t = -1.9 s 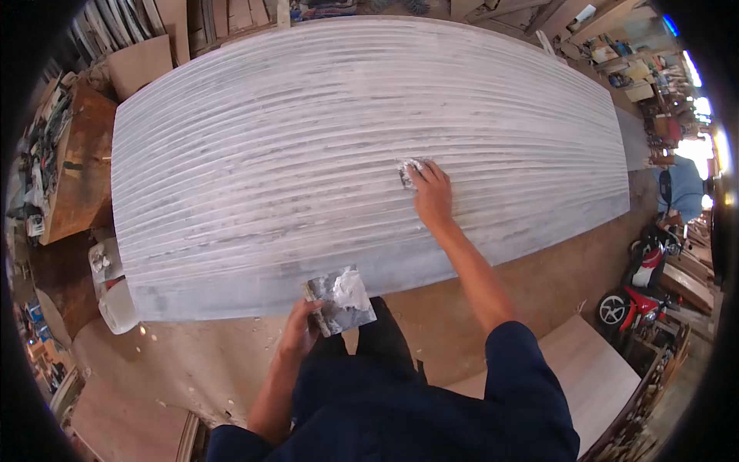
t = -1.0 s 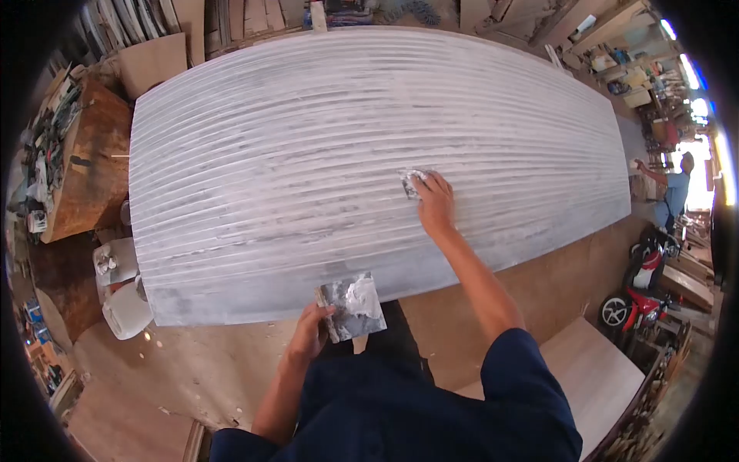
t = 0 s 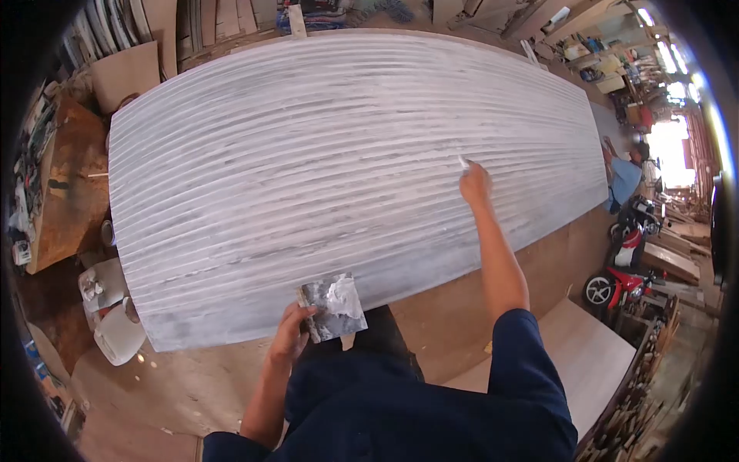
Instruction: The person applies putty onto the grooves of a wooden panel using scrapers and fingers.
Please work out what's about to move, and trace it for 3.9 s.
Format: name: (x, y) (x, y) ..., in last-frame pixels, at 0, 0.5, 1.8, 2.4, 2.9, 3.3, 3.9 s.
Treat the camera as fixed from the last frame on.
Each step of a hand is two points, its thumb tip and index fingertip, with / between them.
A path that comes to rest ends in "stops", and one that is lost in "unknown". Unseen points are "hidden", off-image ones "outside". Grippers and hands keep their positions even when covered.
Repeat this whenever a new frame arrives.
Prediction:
wide metal scraper with putty: (334, 308) (319, 314) (302, 362) (464, 315) (516, 306) (512, 297) (506, 310)
smaller putty-smeared metal scraper: (464, 164) (357, 185) (279, 243) (506, 321) (534, 308) (527, 310) (553, 324)
left hand: (312, 309)/(323, 297) (293, 316)/(301, 306) (284, 378)/(282, 355) (448, 331)/(447, 304) (506, 314)/(508, 297) (502, 305)/(505, 286) (503, 331)/(501, 304)
right hand: (471, 173)/(469, 162) (363, 200)/(363, 190) (289, 250)/(288, 245) (502, 321)/(500, 324) (534, 313)/(539, 301) (528, 317)/(536, 304) (553, 330)/(558, 319)

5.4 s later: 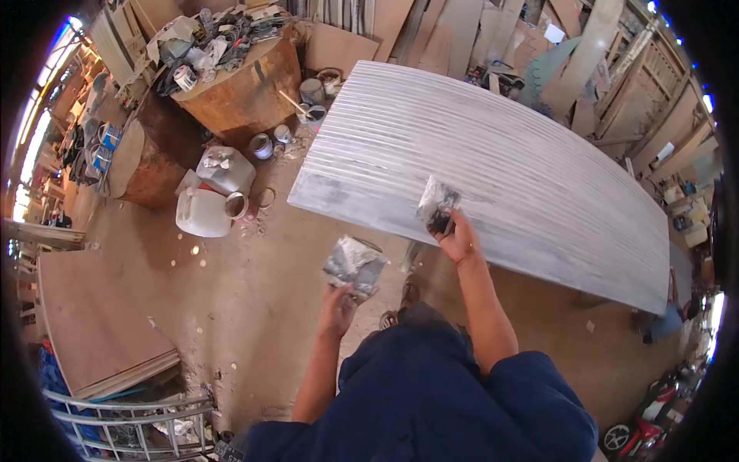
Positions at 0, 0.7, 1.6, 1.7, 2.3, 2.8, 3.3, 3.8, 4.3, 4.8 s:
wide metal scraper with putty: (354, 267) (258, 224) (276, 193) (280, 193) (308, 200) (343, 204) (374, 204) (413, 208) (438, 214) (447, 213)
smaller putty-smeared metal scraper: (438, 204) (352, 154) (375, 168) (378, 169) (408, 183) (434, 191) (458, 199) (487, 210) (511, 219) (523, 226)
left hand: (350, 284)/(348, 267) (244, 234)/(252, 225) (258, 194)/(270, 190) (263, 195)/(274, 191) (291, 198)/(302, 194) (327, 201)/(335, 198) (360, 199)/(367, 198) (402, 203)/(404, 202) (426, 208)/(426, 206) (437, 206)/(436, 205)
right hand: (449, 209)/(443, 203) (358, 158)/(352, 154) (382, 171)/(376, 165) (386, 175)/(380, 167) (417, 187)/(412, 178) (443, 196)/(437, 185) (467, 207)/(462, 194) (495, 222)/(490, 206) (518, 229)/(514, 216) (529, 237)/(526, 222)

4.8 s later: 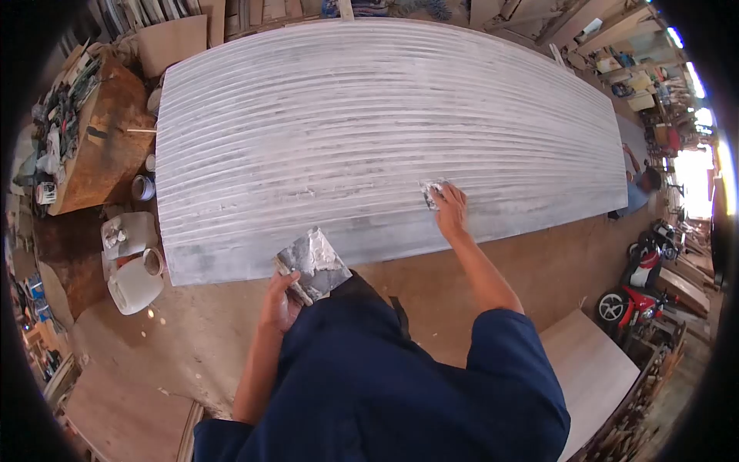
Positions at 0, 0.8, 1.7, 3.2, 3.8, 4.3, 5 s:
wide metal scraper with putty: (314, 266) (240, 295) (282, 356) (396, 376) (446, 353) (480, 318) (526, 279)
smaller putty-smeared metal scraper: (432, 195) (225, 255) (252, 348) (363, 377) (417, 353) (453, 314) (506, 274)
left hand: (294, 273)/(298, 255) (226, 302)/(232, 295) (279, 372)/(280, 363) (391, 392)/(384, 381) (442, 369)/(433, 358) (477, 335)/(468, 324) (525, 296)/(515, 285)
right hand: (443, 206)/(434, 190) (236, 249)/(234, 246) (212, 207)/(202, 215) (344, 181)/(330, 192) (415, 174)/(398, 183) (455, 169)/(440, 176) (493, 167)/(482, 174)

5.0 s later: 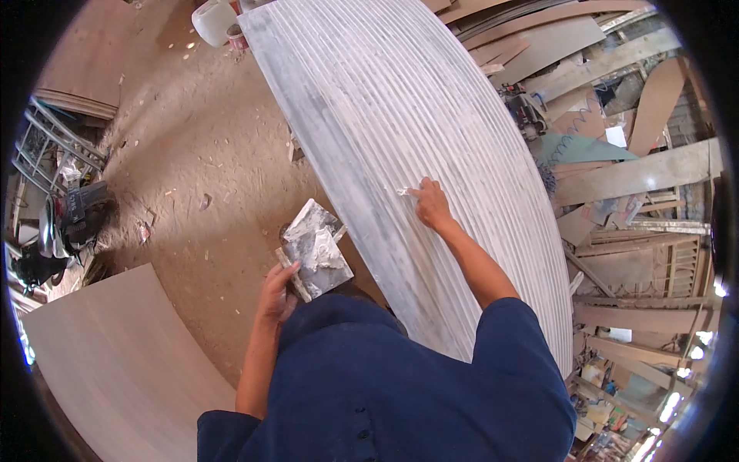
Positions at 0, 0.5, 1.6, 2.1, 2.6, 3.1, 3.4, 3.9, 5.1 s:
wide metal scraper with putty: (316, 263) (329, 286) (364, 358) (440, 348) (425, 360) (431, 335) (369, 313) (222, 281) (209, 143)
smaller putty-smeared metal scraper: (312, 222) (330, 245) (369, 327) (451, 323) (431, 334) (433, 310) (355, 283) (206, 250) (205, 118)
left hand: (294, 265)/(303, 254) (310, 287)/(317, 278) (348, 358)/(354, 348) (429, 348)/(433, 343) (415, 362)/(415, 354) (419, 340)/(422, 332) (346, 319)/(353, 308) (205, 288)/(213, 276) (189, 147)/(201, 144)
right hand: (422, 200)/(409, 193) (443, 240)/(430, 232) (476, 323)/(468, 314) (491, 339)/(493, 327) (474, 325)/(477, 318) (458, 358)/(463, 347) (414, 338)/(416, 320) (354, 137)/(343, 133) (332, 82)/(328, 74)

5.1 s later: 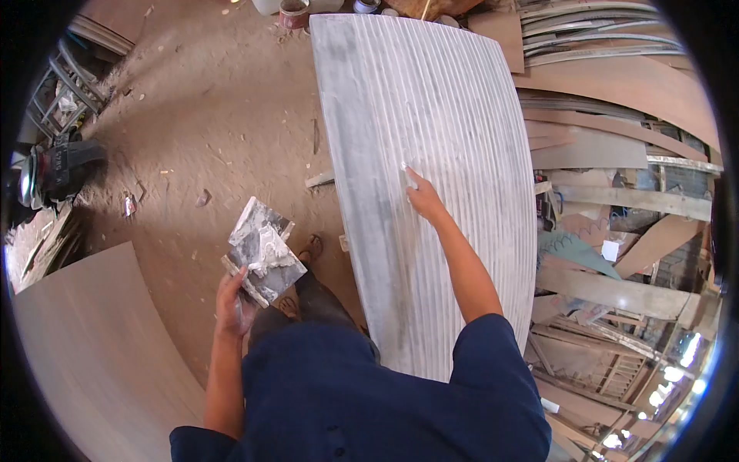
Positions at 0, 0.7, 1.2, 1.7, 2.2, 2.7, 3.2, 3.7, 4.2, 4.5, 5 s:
wide metal scraper with putty: (267, 266) (290, 250) (292, 227) (257, 112) (249, 58) (260, 47) (290, 15) (302, 8) (307, 17) (292, 26) (264, 41)
smaller putty-smeared metal scraper: (260, 219) (289, 202) (291, 177) (263, 76) (256, 36) (266, 24) outside outside outside (291, 4) (263, 19)
left hand: (241, 269)/(252, 256) (265, 250)/(276, 239) (264, 224)/(275, 218) (233, 108)/(246, 108) (229, 56)/(239, 60) (237, 45)/(245, 51) (270, 15)/(279, 19) (279, 8)/(293, 14) (288, 12)/(307, 24) (263, 23)/(284, 30) (235, 38)/(254, 42)
right hand: (410, 191)/(406, 171) (417, 230)/(413, 207) (426, 186)/(421, 169) (380, 30)/(381, 26) (364, 25)/(369, 18) (372, 47)/(374, 37) (338, 16)/(336, 3) (306, 21)/(307, 8) (316, 19)/(308, 20) (395, 15)/(395, 16) (392, 36)/(397, 25)

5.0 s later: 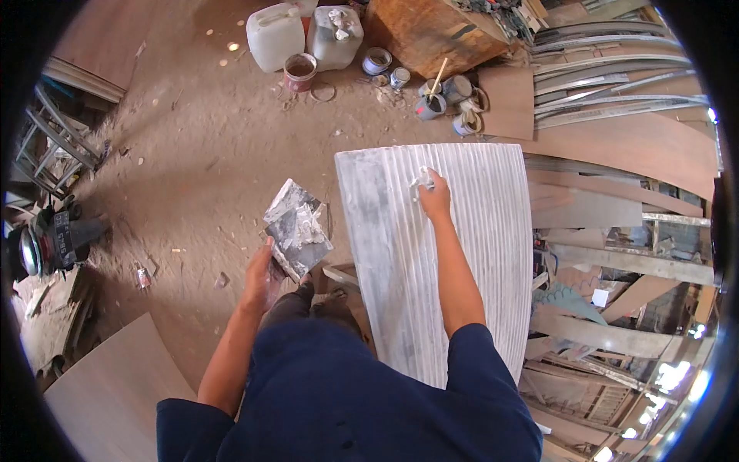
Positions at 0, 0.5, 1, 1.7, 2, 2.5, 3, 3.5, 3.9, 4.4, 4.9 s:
wide metal scraper with putty: (299, 240) (319, 229) (319, 227) (293, 245) (295, 247) (309, 262) (314, 266) (312, 265) (309, 262) (311, 262) (319, 269)
smaller putty-smeared metal scraper: (290, 201) (307, 192) (311, 190) (284, 207) (287, 209) (303, 225) (307, 228) (304, 227) (300, 224) (303, 223) (312, 231)
left hand: (266, 240)/(287, 235) (285, 229)/(309, 226) (288, 226)/(310, 221) (261, 245)/(281, 239) (263, 247)/(284, 241) (279, 259)/(299, 252) (282, 264)/(301, 258) (280, 263)/(299, 260) (278, 260)/(296, 259) (280, 259)/(300, 258) (288, 264)/(307, 263)
right hand: (423, 184)/(429, 166) (357, 266)/(350, 230) (399, 232)/(393, 220) (421, 182)/(413, 177) (421, 194)/(417, 182) (420, 191)/(427, 190) (425, 195)/(423, 185) (426, 199)/(420, 188) (424, 193)/(420, 177) (423, 195)/(417, 178) (423, 206)/(416, 191)

